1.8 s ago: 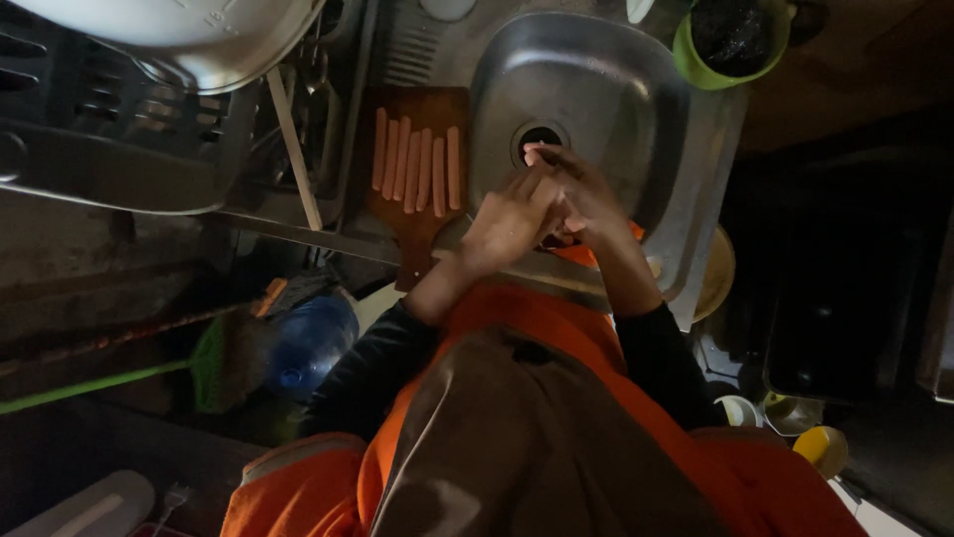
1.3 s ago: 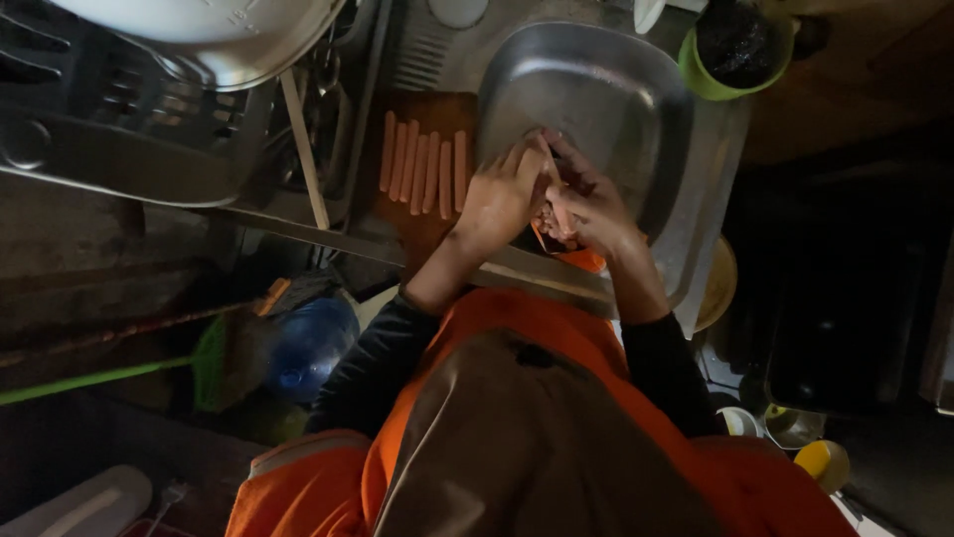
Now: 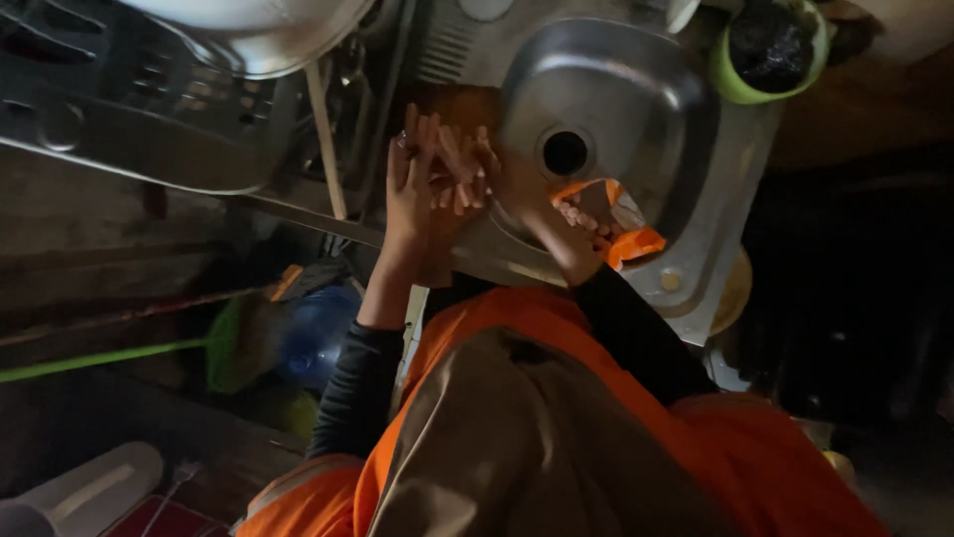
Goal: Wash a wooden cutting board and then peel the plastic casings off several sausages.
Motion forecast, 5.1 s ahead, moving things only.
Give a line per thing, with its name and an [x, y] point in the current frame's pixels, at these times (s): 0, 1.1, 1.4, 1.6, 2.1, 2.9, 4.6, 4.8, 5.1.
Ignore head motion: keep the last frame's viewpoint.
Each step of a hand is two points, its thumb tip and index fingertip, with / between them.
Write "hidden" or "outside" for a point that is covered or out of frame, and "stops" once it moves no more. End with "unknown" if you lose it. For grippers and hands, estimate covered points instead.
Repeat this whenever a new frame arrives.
pink sausage: hidden hidden [622, 200] [615, 183] [603, 188] [600, 166] [481, 160] [477, 173] [486, 165]
left hand: [426, 142]/[426, 119] [620, 231]/[621, 213] [598, 186]/[615, 170] [602, 180]/[603, 151] [578, 186]/[580, 171] [566, 156]/[566, 159] [430, 229]/[439, 220] [448, 223]/[446, 217] [457, 203]/[450, 192]
right hand: [472, 146]/[479, 137] [656, 182]/[667, 167] [634, 205]/[640, 167] [609, 205]/[607, 183] [597, 204]/[600, 184] [595, 193]/[614, 168] [478, 127]/[489, 98] [457, 136]/[466, 136] [574, 186]/[575, 177]

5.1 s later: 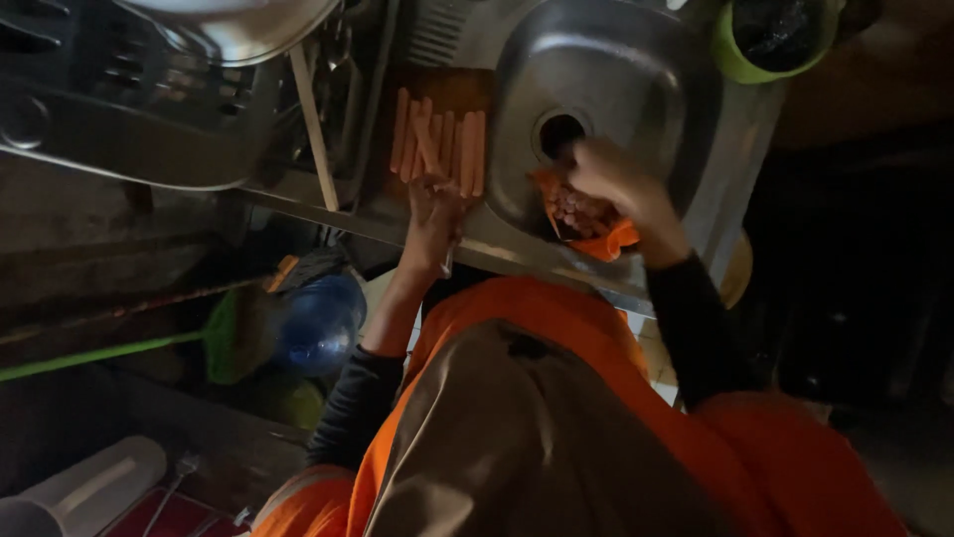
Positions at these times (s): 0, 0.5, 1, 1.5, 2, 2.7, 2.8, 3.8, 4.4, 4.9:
pink sausage: hidden hidden [593, 175] [595, 176] [595, 180] [595, 186] [594, 185] [621, 144] [450, 146] [450, 146]
left hand: [452, 190]/[444, 178] [531, 182]/[538, 199] [579, 185]/[594, 147] [575, 173]/[591, 157] [580, 175]/[590, 165] [575, 186]/[585, 174] [574, 185]/[586, 175] [587, 220]/[602, 216] [432, 193]/[402, 151] [418, 163]/[419, 150]
right hand: [571, 170]/[572, 161] [588, 181]/[598, 176] [599, 186]/[597, 159] [594, 190]/[606, 172] [594, 192]/[599, 181] [606, 197]/[595, 185] [605, 194]/[600, 185] [634, 122]/[603, 133] [560, 100]/[557, 89] [544, 155]/[552, 147]

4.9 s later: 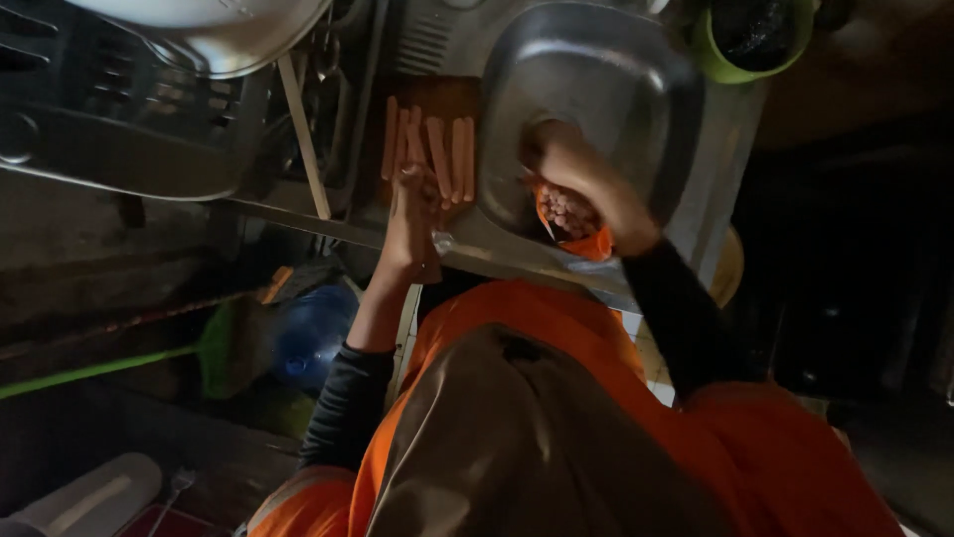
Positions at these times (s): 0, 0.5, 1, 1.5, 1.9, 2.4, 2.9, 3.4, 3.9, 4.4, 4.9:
pink sausage: hidden hidden hidden [572, 175] [564, 144] [620, 146] [621, 134] [611, 136] [623, 136] [619, 126] [564, 164]
left hand: [409, 172]/[409, 159] [524, 170]/[540, 172] [552, 182]/[560, 165] [566, 179]/[572, 167] [510, 136]/[517, 134] [570, 192]/[573, 167] [584, 187]/[587, 154] [574, 190]/[580, 189] [589, 197]/[583, 186] [586, 206]/[590, 194] [554, 141]/[572, 125]
right hand: [533, 161]/[541, 152] [582, 205]/[590, 185] [599, 194]/[584, 184] [579, 189]/[567, 174] [597, 173]/[598, 149] [658, 132]/[656, 104] [651, 120]/[630, 105] [623, 137]/[606, 122] [648, 128]/[619, 118] [641, 139]/[608, 117] [566, 170]/[572, 168]

